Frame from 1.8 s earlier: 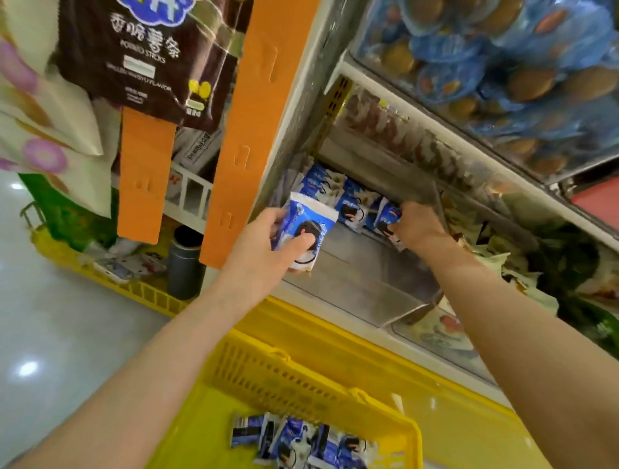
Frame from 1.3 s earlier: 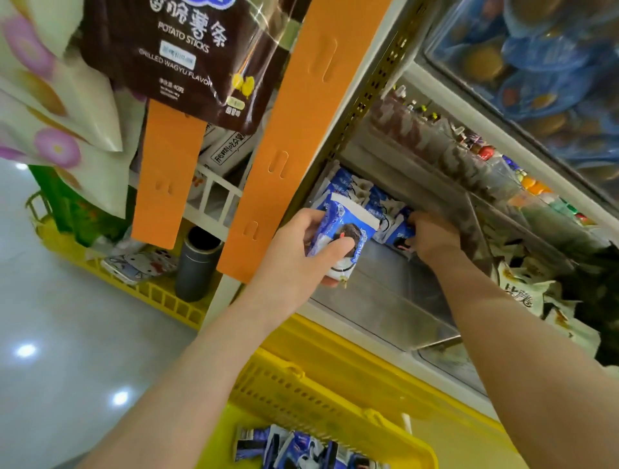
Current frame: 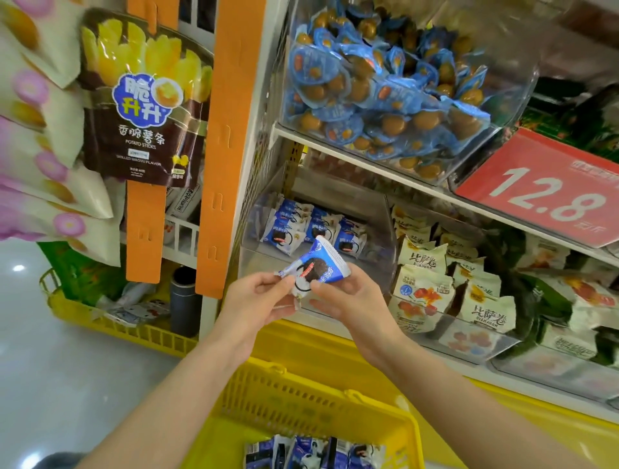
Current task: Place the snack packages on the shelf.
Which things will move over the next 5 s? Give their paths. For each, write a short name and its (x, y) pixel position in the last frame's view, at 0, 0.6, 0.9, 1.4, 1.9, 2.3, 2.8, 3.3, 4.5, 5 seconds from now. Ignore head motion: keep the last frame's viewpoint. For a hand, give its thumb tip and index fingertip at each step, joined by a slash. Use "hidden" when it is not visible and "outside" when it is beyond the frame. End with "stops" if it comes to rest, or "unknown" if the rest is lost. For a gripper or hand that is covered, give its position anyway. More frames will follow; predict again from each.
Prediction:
blue and white cookie packet: (314, 268) (337, 236) (330, 238) (319, 239) stops
blue and white cookie packet: hidden hidden hidden hidden hidden hidden hidden hidden outside (319, 443)
blue and white cookie packet: hidden hidden hidden hidden hidden hidden hidden outside outside (299, 455)
left hand: (292, 279)/(293, 276) (299, 255)/(296, 240) (290, 256)/(283, 266) (289, 256)/(287, 265) (287, 257)/(285, 267) (287, 257)/(287, 259) (323, 393)/(328, 384) outside outside (300, 421)/(302, 419)
right hand: (308, 283)/(315, 265) (336, 231)/(346, 221) (328, 236)/(330, 228) (305, 227)/(305, 209) (285, 240)/(285, 222) (313, 255)/(309, 246) (355, 402)/(352, 393) outside outside/(337, 457) (334, 458)/(330, 435)

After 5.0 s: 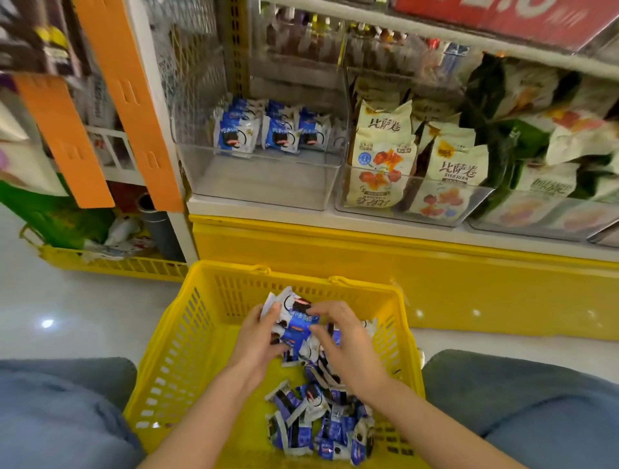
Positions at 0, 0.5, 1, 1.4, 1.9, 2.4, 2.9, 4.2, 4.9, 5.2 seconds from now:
blue and white cookie packet: (298, 315) (311, 277) (322, 305) (324, 276) (282, 151) (233, 142) (230, 135) stops
blue and white cookie packet: (283, 329) (279, 303) (282, 292) (283, 272) (218, 176) (155, 140) (170, 148) (275, 136) (227, 140) (226, 139)
left hand: (279, 302)/(283, 302) (283, 287)/(276, 270) (300, 271)/(294, 264) (302, 247)/(300, 242) (214, 154)/(205, 144) (167, 130)/(133, 114) (172, 134)/(144, 118) (223, 123)/(224, 104) (224, 151)/(230, 155) (227, 151)/(232, 152)
right hand: (309, 322)/(304, 306) (335, 266)/(328, 273) (292, 268)/(298, 269) (288, 234)/(293, 230) (282, 145)/(275, 133) (229, 139)/(229, 126) (225, 133)/(231, 122) (275, 126)/(280, 123) (226, 146)/(229, 135) (224, 149)/(227, 137)

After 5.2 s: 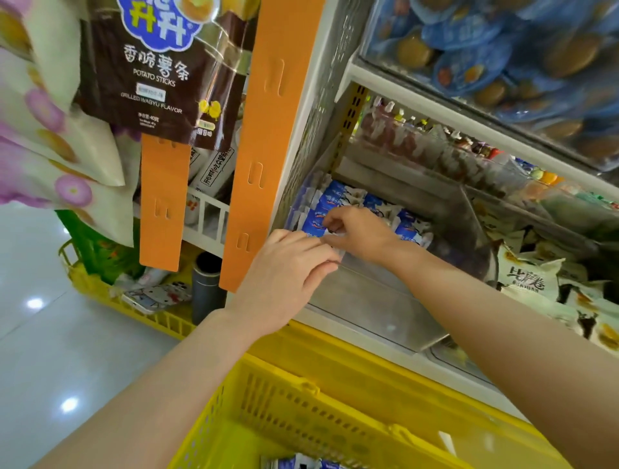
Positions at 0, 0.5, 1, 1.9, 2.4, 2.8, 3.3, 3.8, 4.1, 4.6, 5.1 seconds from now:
blue and white cookie packet: (320, 227) (319, 242) (319, 242) (319, 242) (319, 242) (319, 242) (319, 242) (319, 242) hidden hidden hidden
blue and white cookie packet: hidden hidden hidden outside outside outside (426, 407) (349, 232) (319, 242) (324, 243) (324, 243)
blue and white cookie packet: hidden hidden hidden outside outside outside (340, 432) (299, 325) (274, 290) (269, 282) (326, 317)
left hand: (338, 262)/(340, 261) (344, 283)/(353, 255) (338, 442)/(343, 425) outside outside outside (382, 446)/(363, 392) (307, 305)/(309, 306) (280, 268)/(282, 272) (262, 247)/(264, 264) (316, 297)/(313, 279)
right hand: (317, 239)/(320, 224) (386, 323)/(387, 275) outside/(386, 454) outside/(369, 466) outside (410, 454)/outside (416, 405)/(414, 381) (357, 234)/(362, 220) (323, 255)/(324, 244) (333, 207)/(328, 210) (330, 333)/(332, 310)

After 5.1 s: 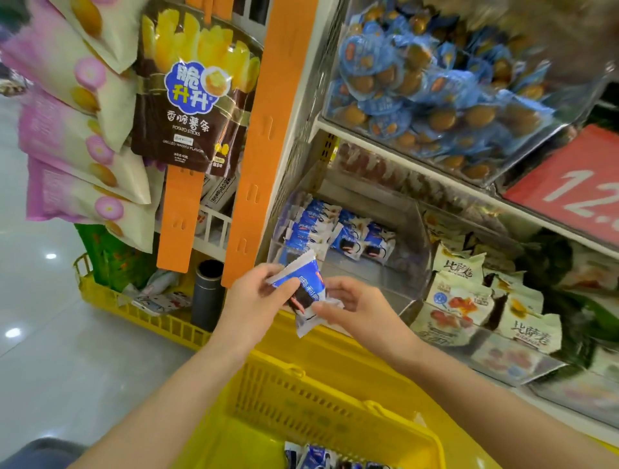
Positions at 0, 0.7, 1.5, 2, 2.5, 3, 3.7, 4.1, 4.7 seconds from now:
blue and white cookie packet: (305, 291) (310, 259) (292, 268) stops
blue and white cookie packet: hidden hidden hidden hidden outside outside (338, 455) (362, 399) (358, 243)
blue and white cookie packet: hidden hidden hidden hidden outside outside (308, 455) (322, 395) (296, 282)
left hand: (297, 278)/(295, 266) (301, 262)/(307, 256) (298, 306)/(310, 284) outside outside outside (328, 435)/(328, 431) (341, 400)/(337, 373) (305, 283)/(302, 265)
right hand: (308, 301)/(309, 285) (305, 256)/(303, 248) (360, 335)/(353, 308) outside outside outside (344, 447)/(334, 437) (360, 405)/(355, 385) (358, 240)/(367, 226)

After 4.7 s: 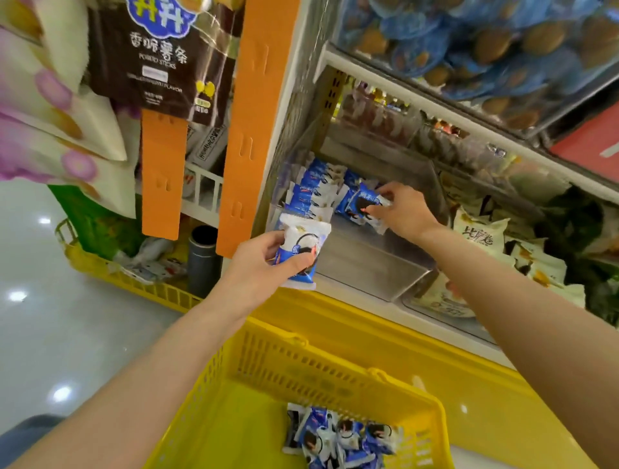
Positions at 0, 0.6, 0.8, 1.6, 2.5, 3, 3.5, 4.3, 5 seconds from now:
blue and white cookie packet: (368, 207) (351, 209) (354, 209) (354, 209) (354, 209) (354, 209) (354, 209) hidden hidden
blue and white cookie packet: (300, 251) (297, 225) (297, 232) (340, 280) (350, 220) stops
blue and white cookie packet: hidden hidden hidden hidden hidden hidden hidden (339, 459) (352, 435)
blue and white cookie packet: hidden hidden hidden hidden hidden hidden hidden outside (313, 464)
left hand: (310, 253)/(306, 232) (305, 227)/(298, 206) (304, 238)/(296, 215) (348, 276)/(345, 250) (328, 221)/(326, 225) (327, 220)/(329, 216) (338, 347)/(337, 334) outside (299, 463)/(298, 445)
right hand: (367, 204)/(377, 188) (349, 210)/(355, 194) (347, 182)/(352, 174) (343, 283)/(339, 257) (349, 219)/(350, 207) (359, 228)/(358, 208) (366, 382)/(362, 366) outside/(335, 439) (361, 428)/(362, 441)

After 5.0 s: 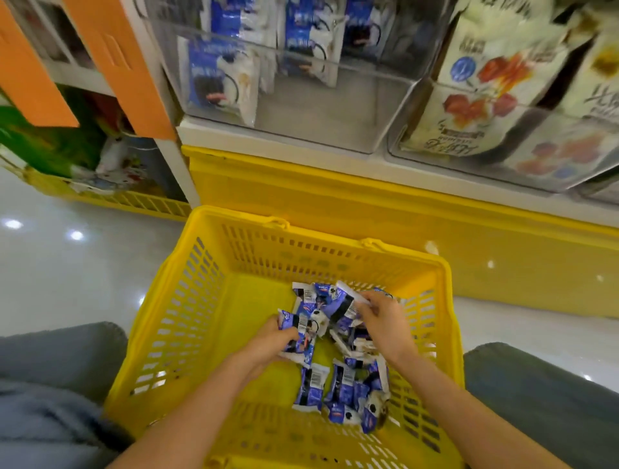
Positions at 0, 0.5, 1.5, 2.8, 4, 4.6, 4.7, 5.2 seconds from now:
blue and white cookie packet: (345, 305) (309, 283) (345, 6) (318, 57) stops
blue and white cookie packet: (295, 336) (281, 296) (210, 72) (245, 106) outside (303, 73) (302, 70) (284, 56)
left hand: (300, 332)/(298, 318) (309, 277)/(314, 274) (215, 56)/(207, 23) (248, 113)/(233, 76) outside (241, 27)/(259, 55) (240, 25)/(258, 56) (240, 70)/(248, 36)
right hand: (357, 298)/(356, 308) (324, 315)/(314, 309) outside (256, 59)/(263, 70) outside (306, 77)/(309, 63) (303, 73)/(309, 60) (322, 116)/(316, 59)

